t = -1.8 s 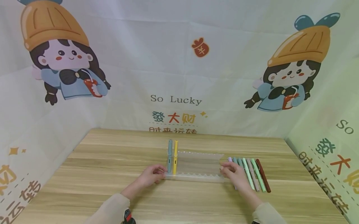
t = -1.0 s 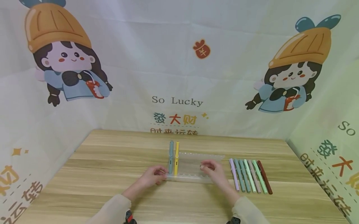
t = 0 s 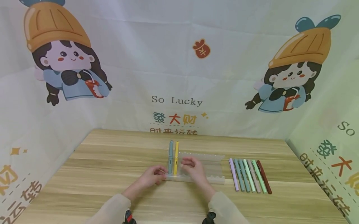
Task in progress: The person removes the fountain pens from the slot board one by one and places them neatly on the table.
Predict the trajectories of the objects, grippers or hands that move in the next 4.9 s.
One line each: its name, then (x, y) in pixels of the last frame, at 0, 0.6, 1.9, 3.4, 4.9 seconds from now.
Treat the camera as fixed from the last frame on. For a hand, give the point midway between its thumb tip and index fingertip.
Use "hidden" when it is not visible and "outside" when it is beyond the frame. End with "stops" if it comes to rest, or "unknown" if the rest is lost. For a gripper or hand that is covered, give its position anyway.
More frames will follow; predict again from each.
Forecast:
yellow fountain pen: (177, 159) (176, 158) (179, 155) (217, 161) (261, 164)
right hand: (178, 158) (174, 157) (176, 152) (211, 156) (251, 159)

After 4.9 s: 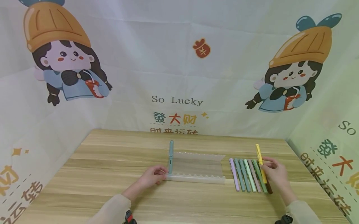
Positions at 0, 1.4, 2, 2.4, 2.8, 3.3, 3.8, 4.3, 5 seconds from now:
yellow fountain pen: (261, 164) (272, 177) stops
right hand: (252, 158) (261, 170) (260, 170) (261, 168) (252, 162) (232, 161) (216, 161) (200, 161) (182, 158)

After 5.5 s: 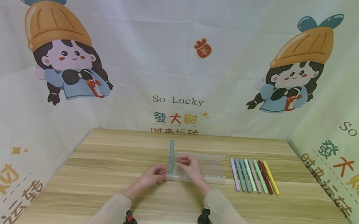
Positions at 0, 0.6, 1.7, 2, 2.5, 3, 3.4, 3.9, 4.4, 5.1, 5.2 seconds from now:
blue-gray fountain pen: (172, 157) (172, 157) (172, 157) (173, 155) (180, 156) (193, 157) (202, 155) (218, 153) (237, 154) (257, 160) (260, 161)
right hand: (174, 157) (170, 156) (169, 154) (171, 152) (177, 151) (189, 151) (198, 150) (212, 148) (229, 149) (248, 154) (250, 155)

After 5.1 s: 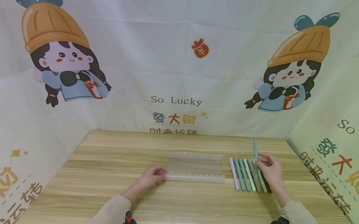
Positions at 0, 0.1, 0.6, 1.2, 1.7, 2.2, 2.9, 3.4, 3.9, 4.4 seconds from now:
blue-gray fountain pen: (256, 159) (259, 160) (273, 165) (279, 174) (277, 177) stops
right hand: (247, 153) (249, 155) (263, 158) (269, 167) (266, 168) stops

